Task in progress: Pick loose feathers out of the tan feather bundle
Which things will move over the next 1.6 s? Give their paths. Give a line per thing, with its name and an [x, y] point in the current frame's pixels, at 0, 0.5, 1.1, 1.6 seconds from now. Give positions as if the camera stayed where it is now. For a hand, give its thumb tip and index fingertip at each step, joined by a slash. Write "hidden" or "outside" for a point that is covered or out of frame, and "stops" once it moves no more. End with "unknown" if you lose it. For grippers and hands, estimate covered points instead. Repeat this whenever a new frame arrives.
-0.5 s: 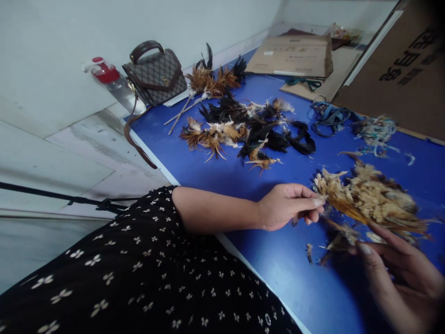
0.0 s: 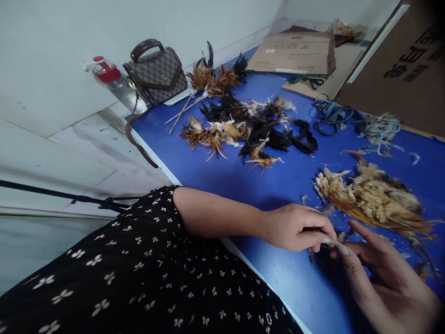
small bunch of tan feathers: [330, 242] [332, 228] [328, 236] [329, 232]
left hand: [335, 246]/[333, 248] [337, 229]/[330, 228] [341, 251]/[327, 238] [339, 237]/[327, 234]
right hand: [337, 257]/[353, 225] [353, 252]/[361, 237] [338, 253]/[339, 244] [341, 248]/[344, 232]

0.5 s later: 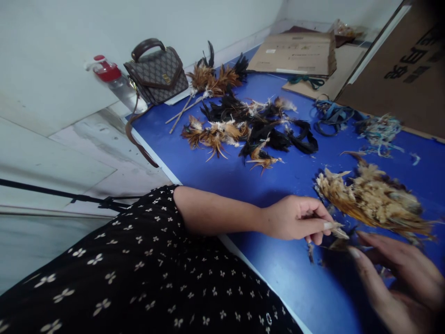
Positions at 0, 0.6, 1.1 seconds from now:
small bunch of tan feathers: [332, 228] [329, 236] [329, 232]
left hand: [337, 230]/[330, 228] [341, 252]/[327, 238] [339, 237]/[327, 234]
right hand: [353, 252]/[361, 237] [338, 253]/[339, 245] [341, 248]/[345, 232]

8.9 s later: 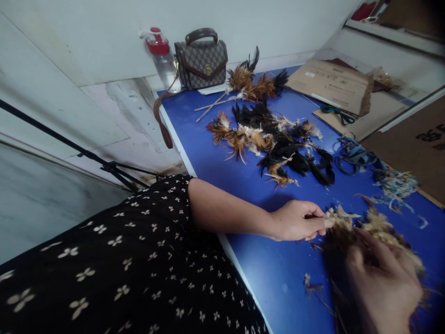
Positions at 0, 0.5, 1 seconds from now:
small bunch of tan feathers: [327, 222] [326, 221] [328, 200]
left hand: [348, 229]/[324, 228] [346, 225]/[323, 229] [341, 201]/[330, 203]

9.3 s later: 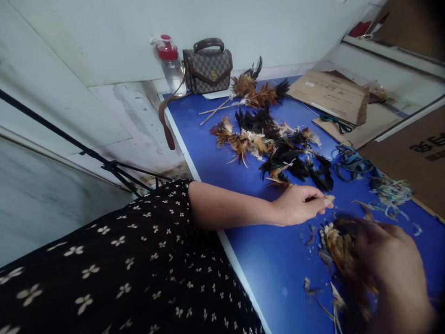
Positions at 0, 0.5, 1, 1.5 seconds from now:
small bunch of tan feathers: [327, 200] [327, 199] [326, 212] [328, 211]
left hand: [340, 204]/[331, 209] [336, 201]/[332, 207] [338, 211]/[328, 215] [352, 213]/[328, 216]

